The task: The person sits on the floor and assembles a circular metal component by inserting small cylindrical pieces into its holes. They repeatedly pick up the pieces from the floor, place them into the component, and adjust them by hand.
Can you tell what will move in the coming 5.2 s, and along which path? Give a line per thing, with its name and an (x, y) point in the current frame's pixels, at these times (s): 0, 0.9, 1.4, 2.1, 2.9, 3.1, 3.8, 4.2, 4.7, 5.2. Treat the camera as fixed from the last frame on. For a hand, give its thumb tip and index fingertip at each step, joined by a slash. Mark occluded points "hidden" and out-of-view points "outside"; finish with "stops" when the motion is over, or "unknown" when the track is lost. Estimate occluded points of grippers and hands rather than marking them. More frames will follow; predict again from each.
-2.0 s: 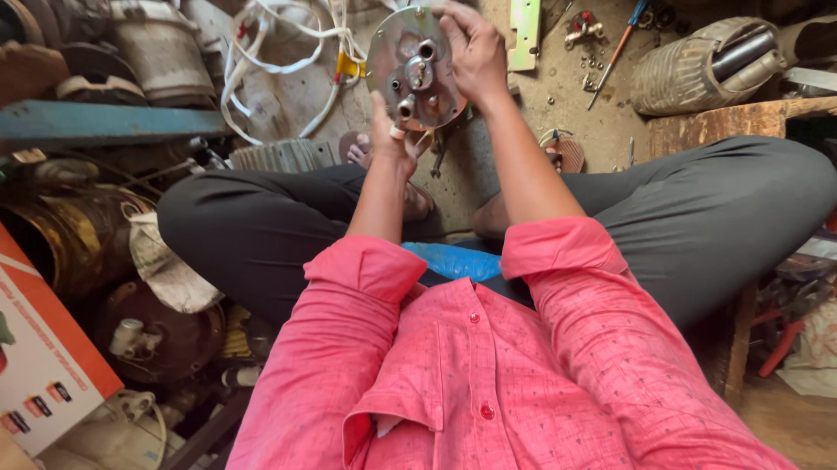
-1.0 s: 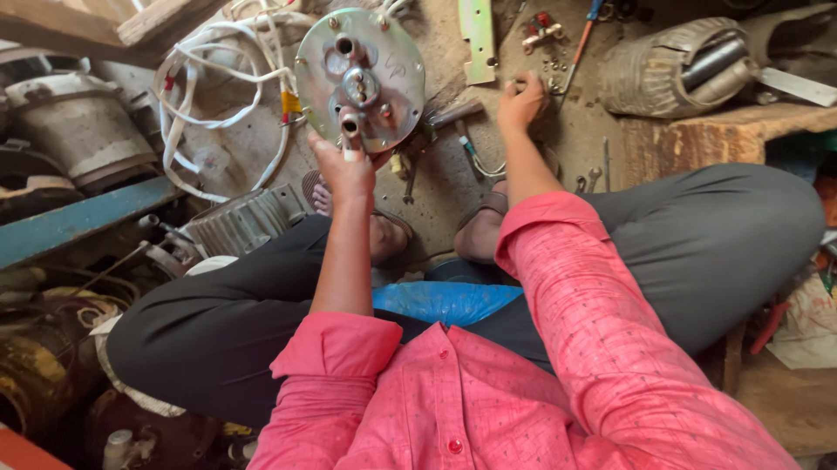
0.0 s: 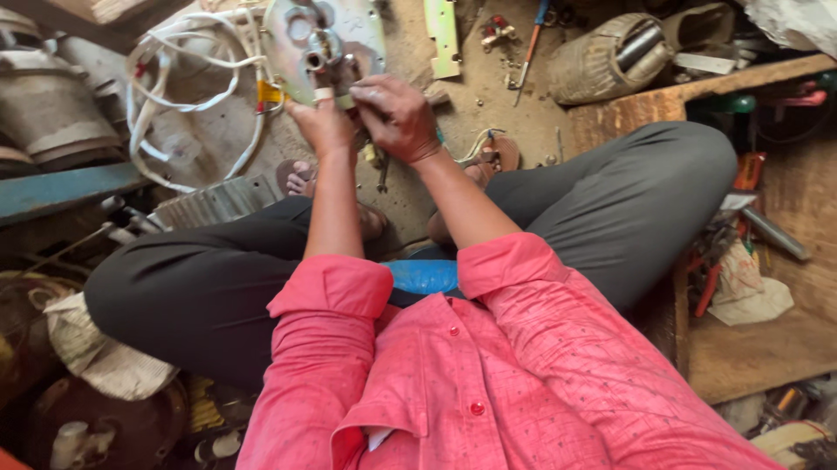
steel cylindrical tank with round flange and pipes: (324, 44) (321, 48) (323, 47) (318, 50) (323, 61) (323, 62) (325, 65) (321, 66) (330, 60) (333, 53)
long yellow-green metal bracket: (442, 37) (442, 37) (442, 37) (429, 13) (421, 19) stops
left hand: (319, 55)/(278, 66) (316, 60)/(287, 69) (313, 66)/(283, 68) (316, 80)/(292, 79) (322, 87)/(294, 82) (320, 89)/(292, 86) (321, 90)/(294, 85) (318, 93)/(285, 89) (323, 83)/(298, 81) (324, 58)/(290, 60)
right hand: (360, 99)/(353, 87) (348, 101)/(349, 90) (438, 43)/(461, 41) (414, 33)/(415, 49) unknown

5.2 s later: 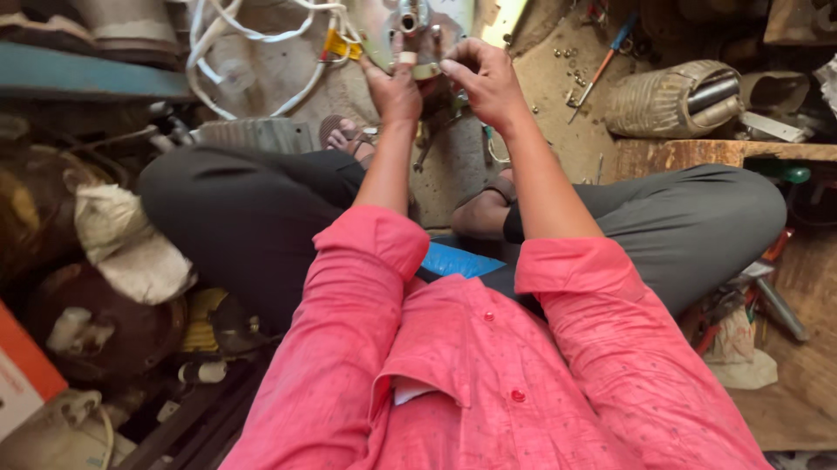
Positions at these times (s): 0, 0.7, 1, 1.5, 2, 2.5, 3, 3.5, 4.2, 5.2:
steel cylindrical tank with round flange and pipes: (413, 23) (419, 11) (414, 10) (429, 8) (427, 7) (425, 10) (422, 14) (422, 17) (425, 15) (430, 16)
left hand: (405, 26)/(368, 19) (405, 26)/(382, 28) (401, 23)/(375, 26) (417, 25)/(376, 25) (415, 27)/(389, 29) (414, 30)/(389, 31) (408, 34)/(392, 37) (406, 35)/(391, 37) (410, 30)/(388, 25) (412, 32)/(391, 28)
right hand: (435, 57)/(439, 58) (438, 63)/(443, 49) (543, 138)/(541, 121) (439, 68)/(439, 52) (437, 77)/(436, 61) (433, 75)/(441, 64) (428, 74)/(439, 62) (425, 75)/(442, 69) (466, 74)/(447, 102) (472, 70)/(445, 86)

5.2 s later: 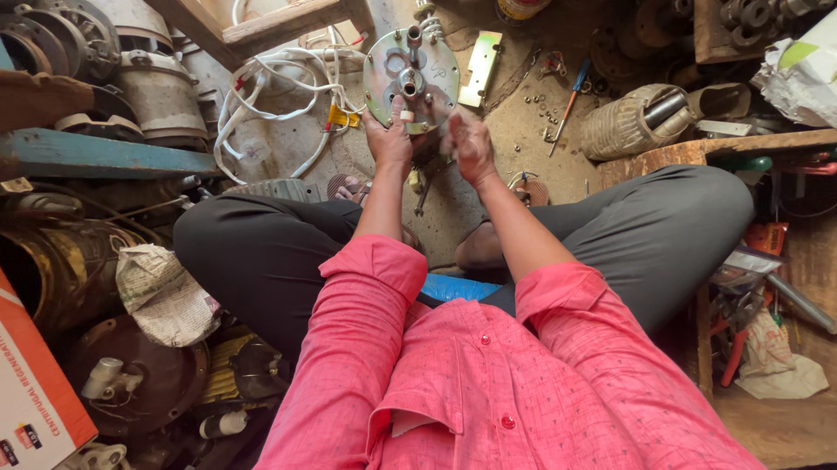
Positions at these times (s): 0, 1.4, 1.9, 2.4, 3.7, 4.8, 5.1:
steel cylindrical tank with round flange and pipes: (412, 78) (410, 75) (403, 79) (411, 84) (437, 82) (478, 109) (472, 107)
left hand: (398, 91)/(381, 92) (397, 88)/(378, 89) (390, 87)/(369, 88) (399, 91)/(377, 88) (438, 97)/(404, 101) (519, 167)/(492, 146) (516, 162)/(487, 141)
right hand: (451, 110)/(432, 131) (435, 116)/(431, 127) (419, 135)/(424, 128) (457, 116)/(461, 122) (508, 38)/(477, 54) (545, 70)/(516, 75) (539, 61)/(512, 69)

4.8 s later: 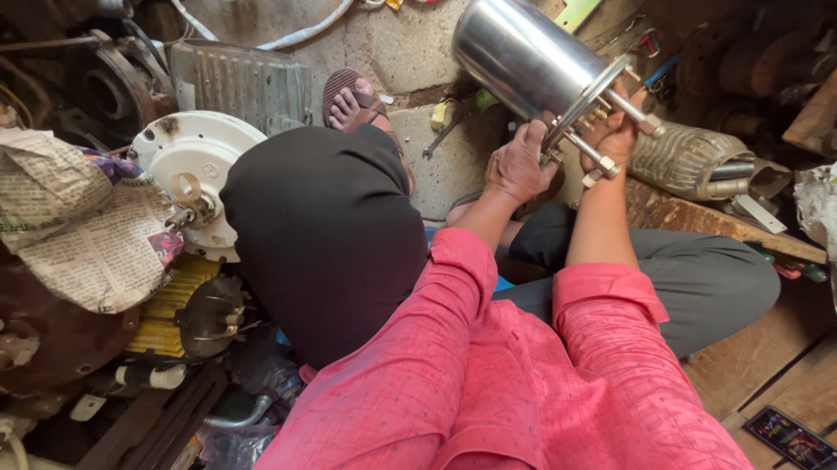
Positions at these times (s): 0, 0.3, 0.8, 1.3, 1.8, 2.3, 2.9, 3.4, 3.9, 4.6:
steel cylindrical tank with round flange and pipes: (552, 76) (549, 72) (542, 50) (511, 38) (504, 36) (506, 30) (517, 31) (524, 43) (527, 43) (520, 45)
curved yellow-green metal bracket: (487, 98) (487, 98) (487, 98) (498, 99) (509, 101) (521, 102) (598, 103) (587, 92) (581, 91) (576, 99)
left hand: (557, 163)/(544, 128) (559, 158)/(544, 121) (561, 117)/(525, 84) (490, 60)/(452, 22) (487, 54)/(454, 43) (487, 50)/(454, 37) (499, 55)/(458, 35) (510, 59)/(468, 38) (513, 60)/(469, 43) (500, 65)/(463, 46)
right hand: (659, 85)/(613, 57) (662, 74)/(613, 48) (660, 31)/(605, 49) (556, 35)/(565, 19) (499, 83)/(501, 72) (525, 90)/(523, 64) (611, 95)/(625, 71) (603, 79)/(614, 60) (590, 77)/(605, 60) (619, 44)/(581, 51)

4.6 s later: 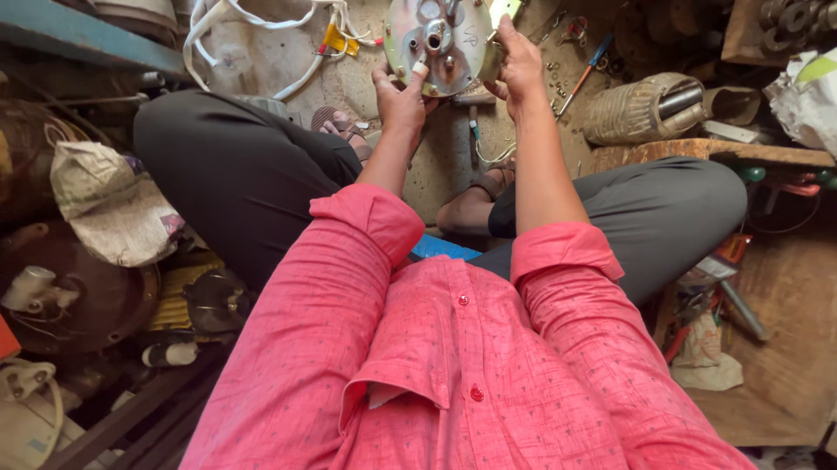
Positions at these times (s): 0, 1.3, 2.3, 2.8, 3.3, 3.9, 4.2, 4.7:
steel cylindrical tank with round flange and pipes: (439, 37) (415, 49) (413, 50) (406, 55) (397, 51) (430, 67) (449, 75) (466, 55)
curved yellow-green metal bracket: (492, 60) (473, 74) (463, 90) (449, 94) (426, 104) (458, 113) (475, 118) (474, 107)
left hand: (426, 55)/(399, 53) (407, 61)/(375, 54) (439, 86)/(426, 83) (423, 91)/(366, 61) (406, 59)/(340, 24) (418, 62)/(362, 67) (451, 76)/(385, 72) (483, 53)/(407, 41)
right hand: (502, 1)/(488, 25) (462, 21)/(456, 43) (455, 38)/(447, 58) (446, 50)/(447, 50) (426, 74)/(428, 75) (465, 90)/(461, 96) (491, 105)/(488, 109) (516, 86)/(511, 95)

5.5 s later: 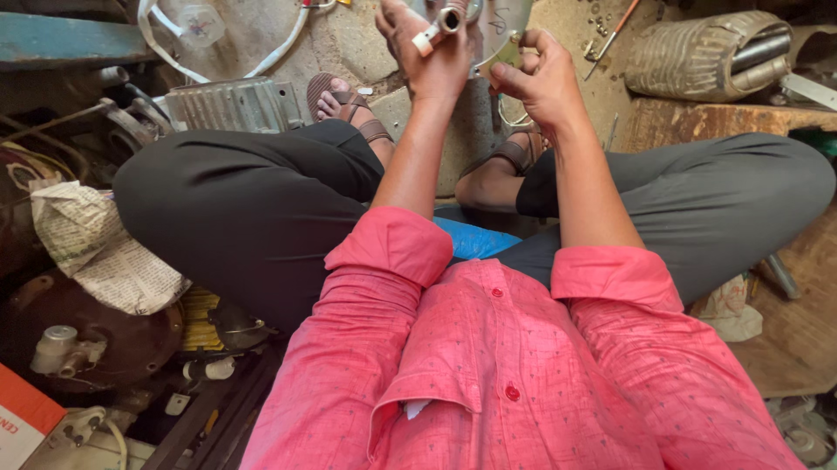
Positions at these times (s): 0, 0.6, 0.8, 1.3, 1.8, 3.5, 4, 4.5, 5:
steel cylindrical tank with round flange and pipes: (468, 23) (459, 24) (465, 18) (459, 2) outside outside outside outside outside
small metal bolt: hidden outside outside outside (482, 64) hidden hidden hidden hidden
left hand: (466, 3)/outside (452, 28)/(380, 18) (457, 24)/(387, 7) outside outside outside outside outside outside/(355, 4)
right hand: (496, 72)/(510, 46) outside outside outside (491, 60)/(498, 45) (468, 70)/(479, 64) (470, 51)/(476, 38) (483, 24)/(477, 39) (472, 28)/(460, 36)

